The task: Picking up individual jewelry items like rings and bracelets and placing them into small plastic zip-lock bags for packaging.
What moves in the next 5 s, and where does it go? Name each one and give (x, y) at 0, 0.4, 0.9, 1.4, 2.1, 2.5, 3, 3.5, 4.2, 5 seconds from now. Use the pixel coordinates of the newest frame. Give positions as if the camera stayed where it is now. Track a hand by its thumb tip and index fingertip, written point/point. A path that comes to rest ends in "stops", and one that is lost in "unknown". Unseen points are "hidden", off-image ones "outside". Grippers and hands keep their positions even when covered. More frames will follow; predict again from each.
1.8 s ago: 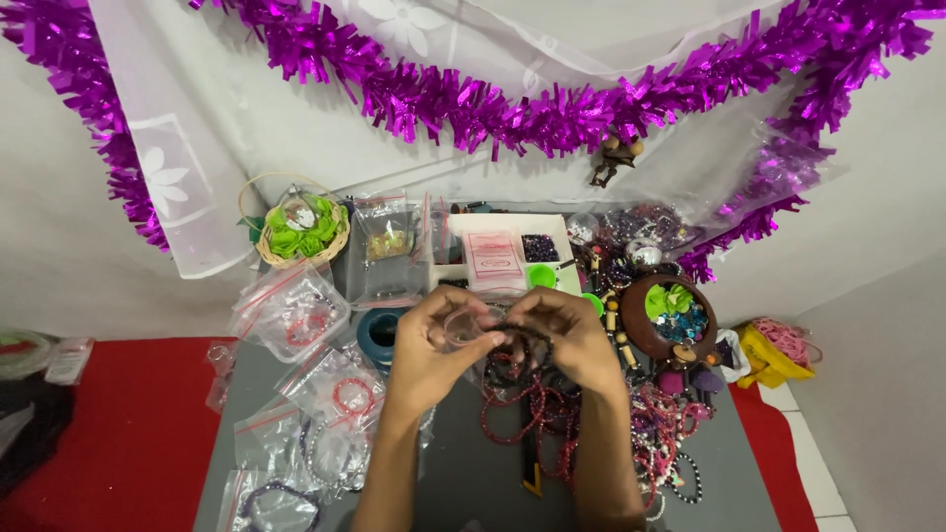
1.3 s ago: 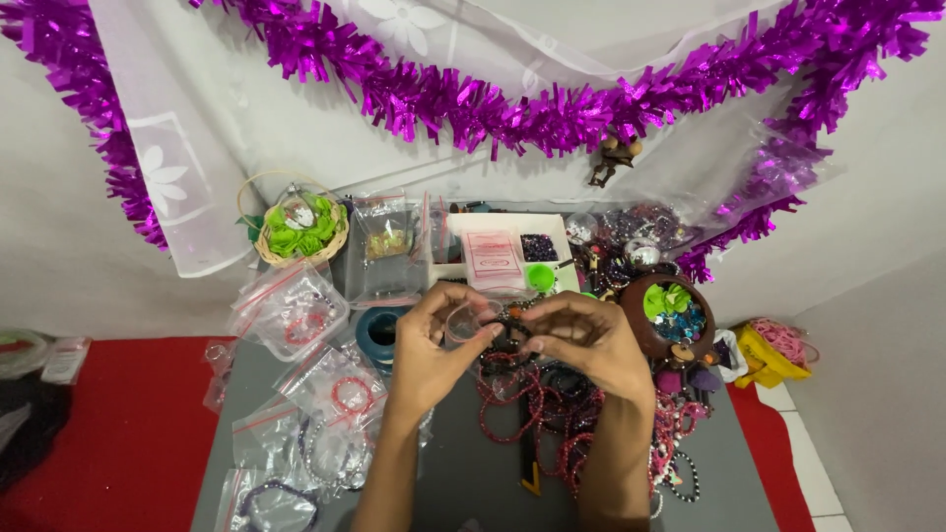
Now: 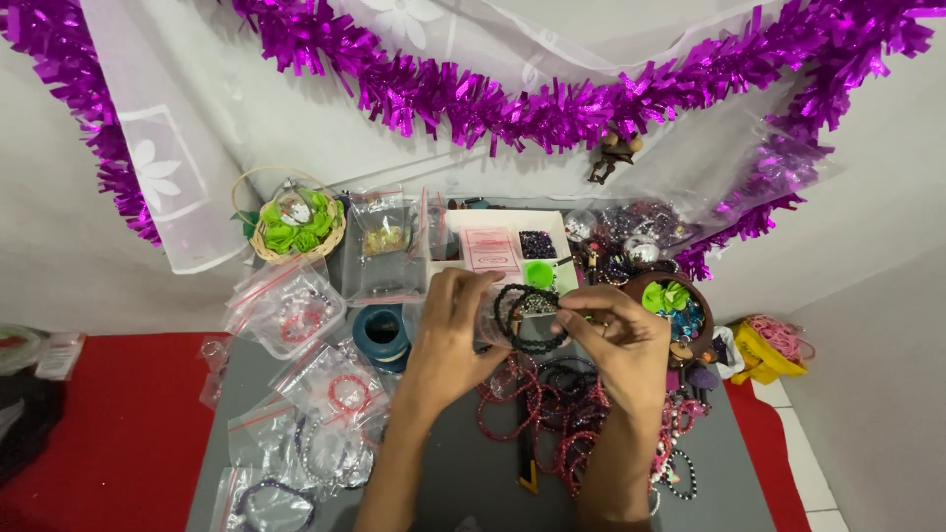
black beaded bracelet: (529, 318) (522, 323) (523, 332) (515, 335) (515, 337) (509, 323) (494, 322) (483, 325) (510, 321) (488, 334)
small clear zip-lock bag: (497, 318) (506, 324) (514, 330) (512, 335) (513, 337) (508, 326) (494, 314) (483, 316) (509, 309) (491, 324)
left hand: (498, 333)/(502, 271) (494, 342)/(510, 282) (506, 353)/(524, 292) (499, 352)/(515, 301) (535, 342)/(523, 301) (536, 331)/(519, 289) (532, 321)/(505, 278) (477, 336)/(480, 265) (487, 295)/(474, 276) (478, 296)/(470, 292)
right hand: (562, 315)/(570, 301) (551, 311)/(554, 300) (547, 325)/(544, 313) (524, 313)/(512, 306) (513, 318)/(503, 309) (529, 326)/(523, 317) (510, 356)/(506, 316) (506, 337)/(499, 328) (542, 292)/(544, 287) (516, 307)/(518, 304)

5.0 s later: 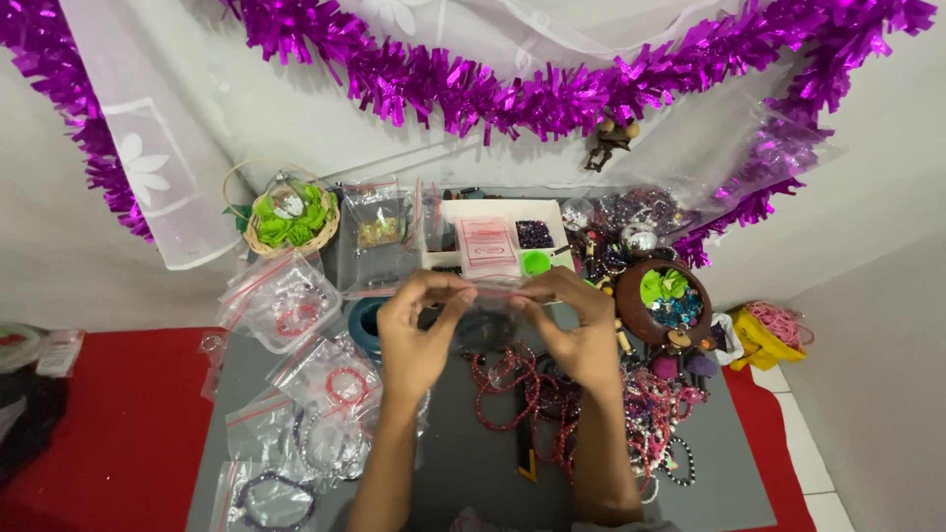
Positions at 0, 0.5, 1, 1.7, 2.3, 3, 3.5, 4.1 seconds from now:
small clear zip-lock bag: (489, 318) (498, 328) (495, 334) (501, 338) (498, 336) (497, 323) (496, 327) (490, 330)
left hand: (475, 289)/(467, 285) (486, 298)/(480, 292) (482, 297)/(484, 300) (494, 303)/(496, 304) (495, 302)/(497, 303) (469, 295)/(469, 295) (475, 291)/(475, 289) (494, 303)/(490, 301)
right hand: (514, 300)/(516, 297) (507, 304)/(509, 299) (508, 310)/(514, 301) (501, 312)/(510, 295) (505, 309)/(505, 302) (527, 293)/(526, 293) (536, 288)/(529, 286) (513, 307)/(512, 305)

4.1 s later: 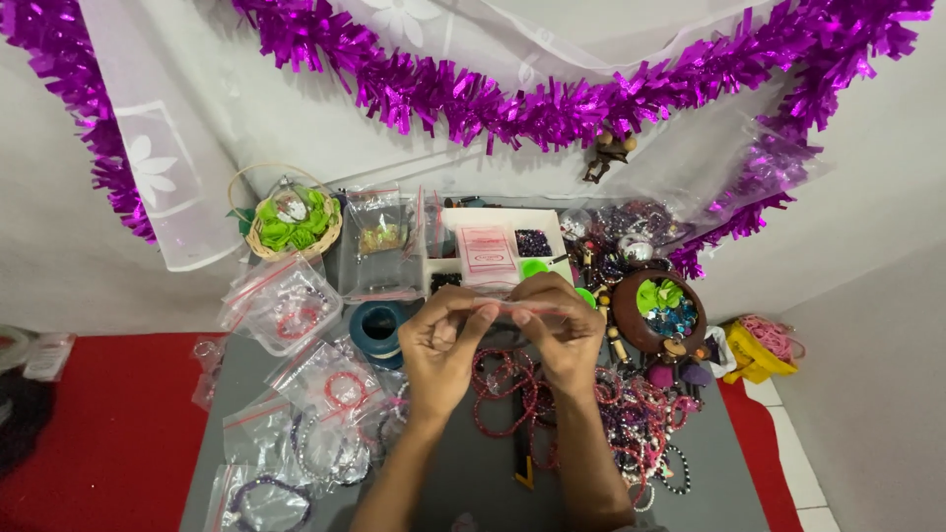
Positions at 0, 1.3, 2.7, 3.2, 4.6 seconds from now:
small clear zip-lock bag: (500, 322) (420, 231) (430, 228) stops
small clear zip-lock bag: hidden hidden (490, 269) (494, 263) (471, 279)
left hand: (496, 306)/(492, 305) (364, 301)/(366, 287) (423, 289)/(425, 274) (435, 289)/(441, 278) (490, 307)/(479, 298)
right hand: (514, 311)/(513, 309) (421, 248)/(420, 240) (503, 301)/(498, 296) (502, 285)/(500, 281) (478, 307)/(490, 296)

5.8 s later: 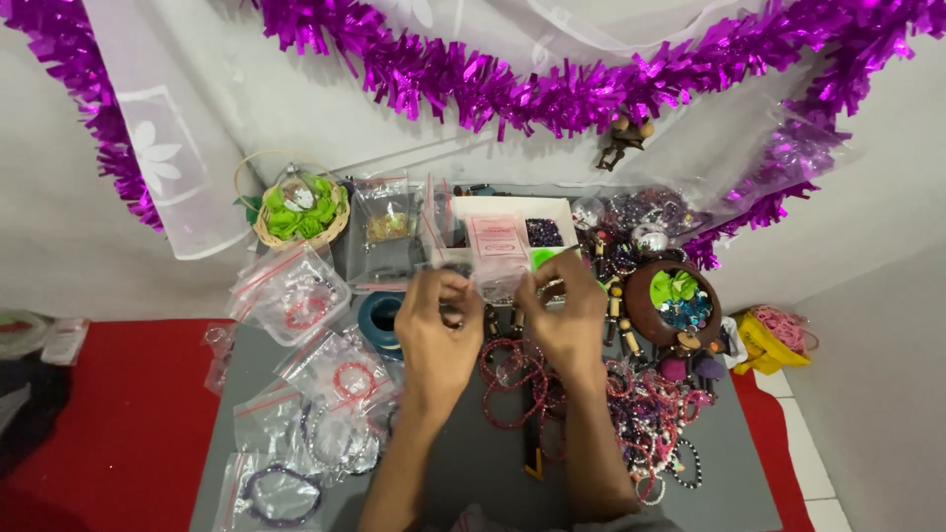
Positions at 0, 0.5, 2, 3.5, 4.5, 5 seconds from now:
small clear zip-lock bag: (498, 278) (500, 283) (510, 303) (496, 288) (489, 296) (508, 307)
small red beaded bracelet: hidden hidden hidden hidden (549, 283) (530, 294)
left hand: (469, 282)/(465, 284) (510, 294)/(507, 298) (477, 280)/(463, 289) (533, 308)/(489, 235) (519, 329)/(491, 249) (540, 346)/(521, 264)
right hand: (531, 275)/(539, 284) (517, 289)/(502, 284) (552, 310)/(548, 282) (514, 369)/(507, 349) (558, 272)/(554, 260) (553, 284)/(551, 273)

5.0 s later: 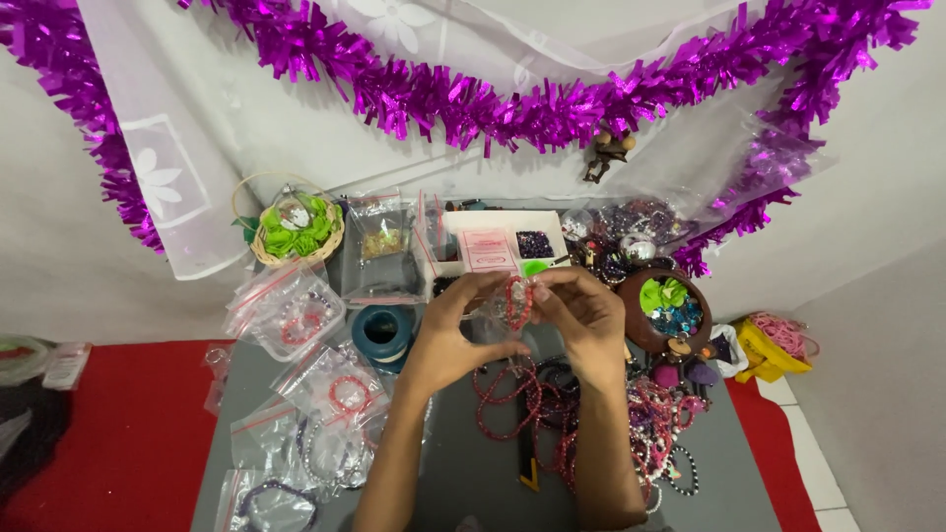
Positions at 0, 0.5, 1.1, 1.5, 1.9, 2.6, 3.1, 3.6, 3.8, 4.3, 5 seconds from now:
small clear zip-lock bag: (495, 313) (494, 313) (494, 315) (494, 311) (490, 306) (494, 312) (514, 288) (508, 299) (494, 290) (483, 292) (504, 310)
small red beaded bracelet: (517, 301) (512, 307) (505, 312) (497, 317) (492, 316) (494, 322) (514, 310) (511, 315) (504, 306) (495, 307) (503, 325)
left hand: (527, 351)/(507, 273) (519, 344)/(499, 270) (525, 343)/(506, 274) (521, 332)/(498, 271) (525, 330)/(486, 259) (467, 289)/(462, 275) (480, 304)/(484, 299) (510, 328)/(504, 307) (504, 316)/(493, 304) (501, 310)/(488, 287) (468, 290)/(463, 279)
right hand: (539, 291)/(537, 281) (533, 286)/(531, 276) (514, 297)/(512, 286) (520, 303)/(516, 282) (522, 306)/(518, 298) (527, 288)/(525, 285) (566, 267)/(566, 268) (546, 283)/(543, 274) (527, 298)/(534, 275) (520, 296)/(521, 292) (543, 279)/(542, 281)

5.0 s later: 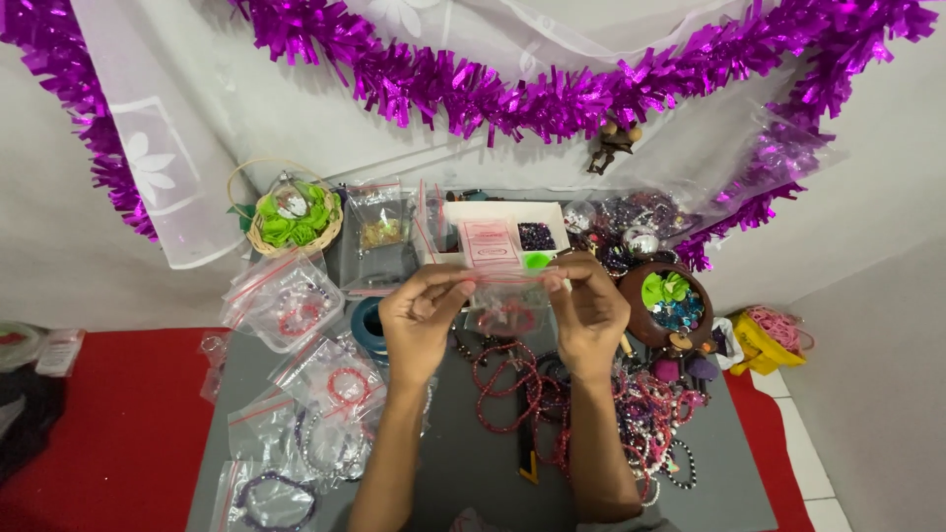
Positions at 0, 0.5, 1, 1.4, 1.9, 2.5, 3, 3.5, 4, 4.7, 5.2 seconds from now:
small clear zip-lock bag: (508, 304) (500, 315) (500, 317) (503, 318) (500, 319) (499, 317) (502, 316) (506, 314) (500, 302) (402, 246) (425, 240)
small red beaded bracelet: (507, 319) (498, 336) (499, 332) (501, 338) (500, 336) (499, 333) (502, 331) (504, 325) (494, 324) (399, 259) hidden
left hand: (472, 283)/(467, 272) (477, 294)/(471, 282) (481, 292)/(481, 289) (484, 295)/(484, 293) (485, 291)/(487, 295) (495, 293)/(498, 294) (496, 297)/(495, 295) (491, 298)/(483, 301) (402, 276)/(398, 260) (327, 287)/(327, 278) (342, 283)/(342, 275)
right hand: (548, 273)/(547, 275) (537, 282)/(537, 284) (526, 287)/(522, 289) (516, 301)/(529, 274) (505, 301)/(509, 302) (498, 302)/(502, 297) (510, 293)/(510, 302) (527, 288)/(525, 293) (534, 284)/(527, 280) (416, 248)/(417, 245) (449, 264)/(454, 257)

